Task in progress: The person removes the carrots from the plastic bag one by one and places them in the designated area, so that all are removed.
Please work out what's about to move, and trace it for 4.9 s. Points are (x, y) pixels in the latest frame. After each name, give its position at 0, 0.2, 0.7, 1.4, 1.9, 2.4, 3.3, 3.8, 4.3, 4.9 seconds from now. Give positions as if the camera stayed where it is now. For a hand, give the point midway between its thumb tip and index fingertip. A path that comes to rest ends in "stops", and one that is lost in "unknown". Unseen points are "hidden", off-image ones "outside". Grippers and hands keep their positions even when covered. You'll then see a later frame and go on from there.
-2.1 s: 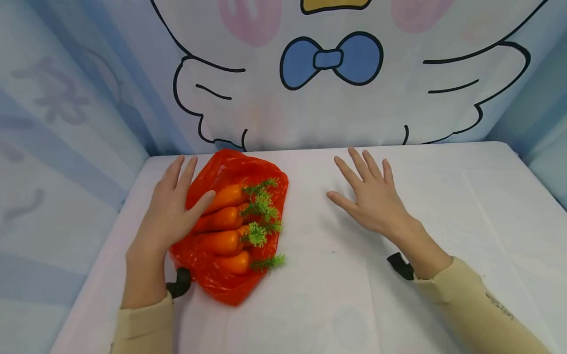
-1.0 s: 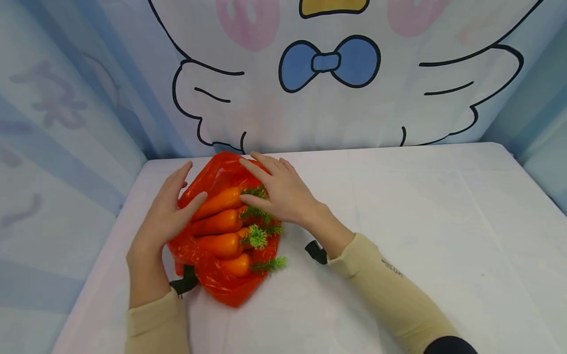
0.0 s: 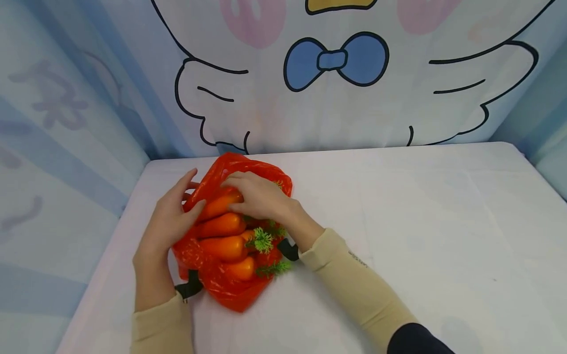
orange carrot with green top: (222, 203) (223, 204) (222, 205) (224, 201) (228, 197) (236, 192) (271, 180) (299, 177) (322, 172) (329, 173)
right hand: (227, 198) (227, 201) (229, 203) (231, 199) (237, 195) (247, 190) (279, 179) (309, 179) (332, 173) (338, 174)

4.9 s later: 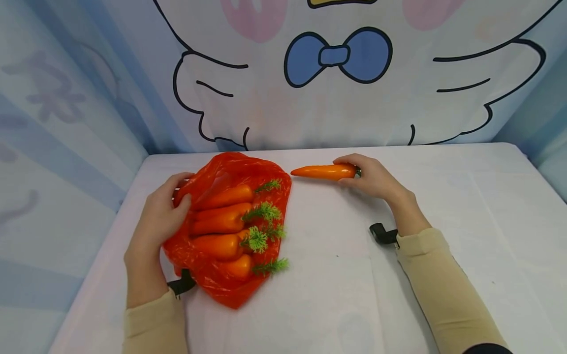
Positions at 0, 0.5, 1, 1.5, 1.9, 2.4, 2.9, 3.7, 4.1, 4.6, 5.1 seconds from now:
right hand: (338, 173) (338, 176) (341, 175) (341, 173) (339, 168) (322, 174) (297, 181) (258, 195) (238, 205) (220, 215) (223, 221)

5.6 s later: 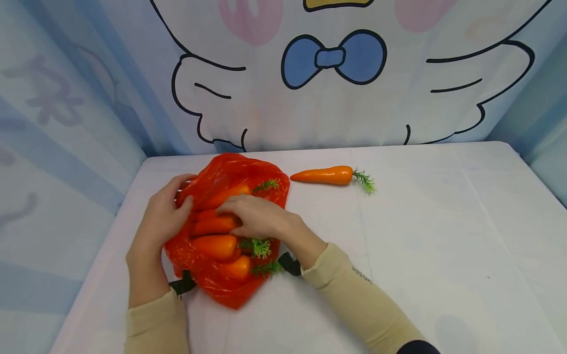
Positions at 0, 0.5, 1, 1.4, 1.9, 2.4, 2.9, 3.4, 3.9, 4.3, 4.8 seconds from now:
orange carrot with green top: (218, 225) (219, 224) (220, 218) (227, 212) (236, 206) (257, 197) (285, 192) (310, 190) (322, 190) (326, 194) (327, 195)
right hand: (225, 224) (226, 223) (231, 217) (238, 209) (251, 203) (273, 195) (300, 191) (326, 189) (336, 189) (340, 193) (341, 194)

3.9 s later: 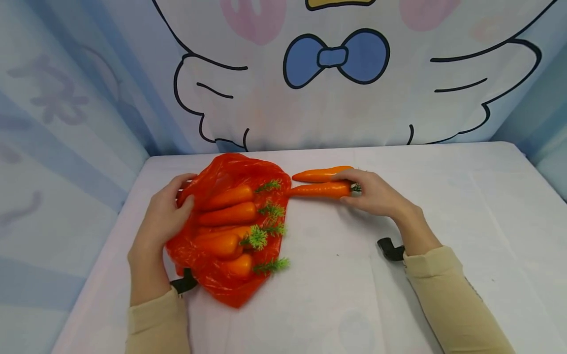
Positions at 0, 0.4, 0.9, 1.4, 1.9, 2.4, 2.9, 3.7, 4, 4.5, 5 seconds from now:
right hand: (338, 190) (342, 193) (343, 194) (342, 197) (345, 194) (346, 192) (346, 191) (346, 191) (345, 190) (344, 187) (319, 190)

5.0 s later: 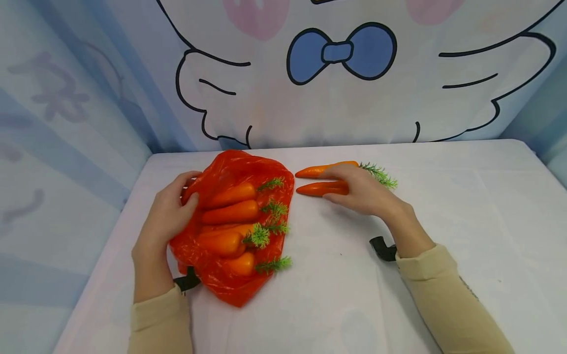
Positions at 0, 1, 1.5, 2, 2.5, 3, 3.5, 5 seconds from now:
right hand: (322, 188) (253, 210) (234, 221) (222, 231) (222, 242) (224, 244) (224, 246) (238, 232)

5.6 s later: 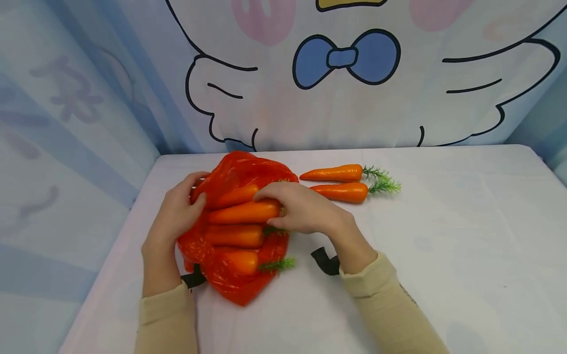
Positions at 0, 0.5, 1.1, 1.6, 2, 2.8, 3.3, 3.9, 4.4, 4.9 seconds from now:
orange carrot with green top: (249, 212) (289, 200) (333, 202) (336, 210) stops
right hand: (263, 212) (302, 201) (344, 204) (349, 212) (349, 214) (350, 212) (352, 212) (352, 211) (351, 206) (332, 203)

